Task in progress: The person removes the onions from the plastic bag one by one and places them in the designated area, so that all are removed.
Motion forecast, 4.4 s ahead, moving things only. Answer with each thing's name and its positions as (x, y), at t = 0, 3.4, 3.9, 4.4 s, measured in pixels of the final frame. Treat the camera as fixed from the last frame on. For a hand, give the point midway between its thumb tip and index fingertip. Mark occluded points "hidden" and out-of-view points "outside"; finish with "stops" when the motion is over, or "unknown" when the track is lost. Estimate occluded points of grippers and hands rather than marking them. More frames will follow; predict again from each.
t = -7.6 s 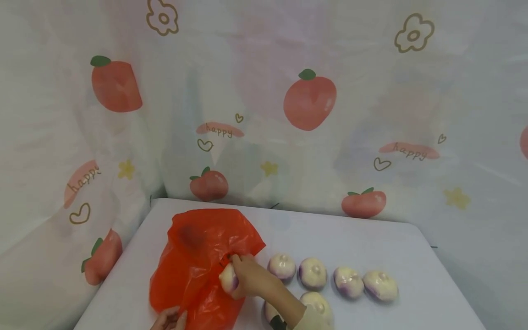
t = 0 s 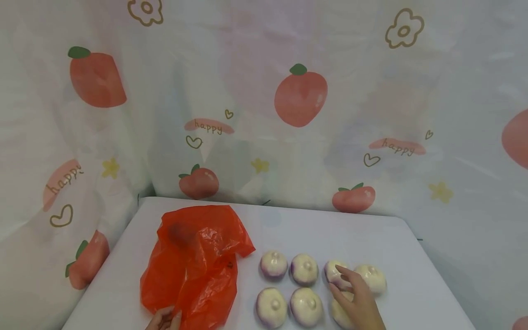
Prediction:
right hand: (342, 276) (214, 259) (209, 267) (210, 289)

